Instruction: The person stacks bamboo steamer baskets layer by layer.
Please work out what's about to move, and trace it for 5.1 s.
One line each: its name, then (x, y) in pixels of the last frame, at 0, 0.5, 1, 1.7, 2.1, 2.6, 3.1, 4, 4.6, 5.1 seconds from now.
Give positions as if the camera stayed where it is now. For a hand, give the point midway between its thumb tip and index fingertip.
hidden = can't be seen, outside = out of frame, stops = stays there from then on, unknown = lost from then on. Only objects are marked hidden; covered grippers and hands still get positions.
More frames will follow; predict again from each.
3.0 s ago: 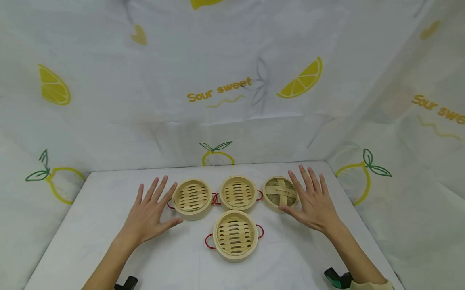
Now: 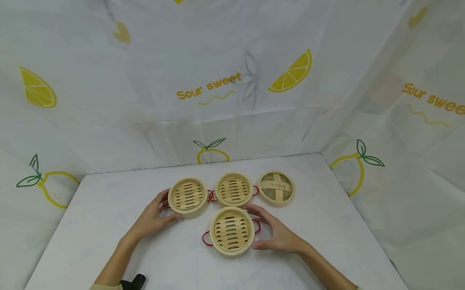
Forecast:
bamboo steamer basket with red handles: (232, 231) (232, 231) (232, 231) (231, 231) (232, 232) (229, 231) (224, 224) (208, 204) (201, 198) (196, 192)
right hand: (254, 225) (248, 229) (244, 232) (241, 232) (242, 232) (240, 231) (236, 224) (220, 205) (212, 198) (207, 193)

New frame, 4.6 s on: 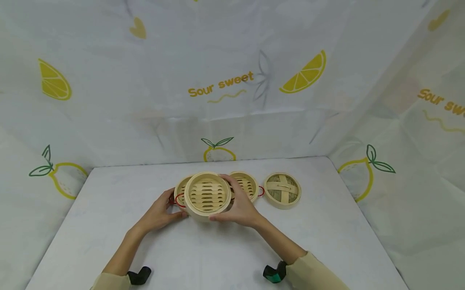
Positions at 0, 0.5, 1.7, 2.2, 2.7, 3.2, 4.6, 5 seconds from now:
bamboo steamer basket with red handles: (208, 196) (203, 190) (194, 188) stops
right hand: (219, 196) (214, 192) (204, 188) stops

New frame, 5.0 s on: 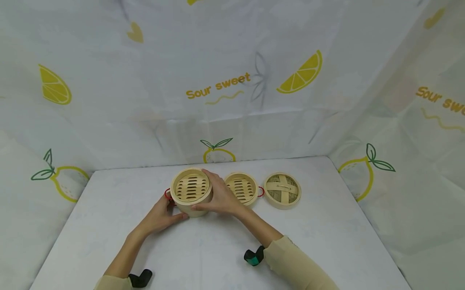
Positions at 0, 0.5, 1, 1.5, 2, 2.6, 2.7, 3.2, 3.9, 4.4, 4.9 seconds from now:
right hand: (202, 189) (209, 186) (221, 184) (235, 182) (241, 185) (243, 190) (243, 191) (242, 190) (242, 190) (248, 189) (250, 187)

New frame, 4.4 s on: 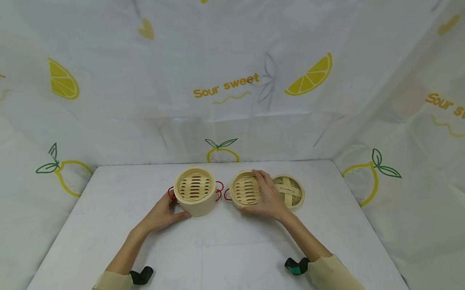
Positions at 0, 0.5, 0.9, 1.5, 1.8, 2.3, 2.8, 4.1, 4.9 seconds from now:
bamboo steamer basket with red handles: (248, 189) (249, 188) (251, 186) (251, 181) (248, 179) (242, 177) (237, 174) (219, 174) (204, 177)
right hand: (252, 190) (254, 188) (254, 187) (255, 182) (252, 180) (247, 178) (241, 176) (222, 176) (209, 179)

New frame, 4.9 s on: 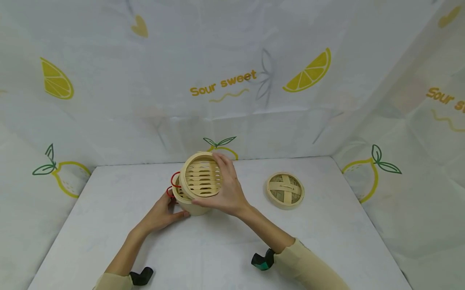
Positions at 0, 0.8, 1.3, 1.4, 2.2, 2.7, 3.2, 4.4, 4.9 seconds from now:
bamboo steamer basket with red handles: (202, 176) (196, 175) (194, 175) (193, 175) stops
right hand: (207, 178) (201, 177) (198, 176) (198, 176) (194, 177) (193, 176) (192, 176) (193, 178) (200, 177)

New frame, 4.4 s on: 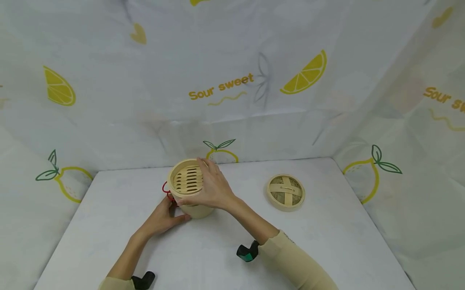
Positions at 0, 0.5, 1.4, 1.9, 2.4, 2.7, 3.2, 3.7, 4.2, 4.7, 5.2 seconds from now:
right hand: (193, 181) (200, 180) (226, 177) (245, 175) (259, 180) (269, 182) (280, 185) (287, 187) (289, 188) stops

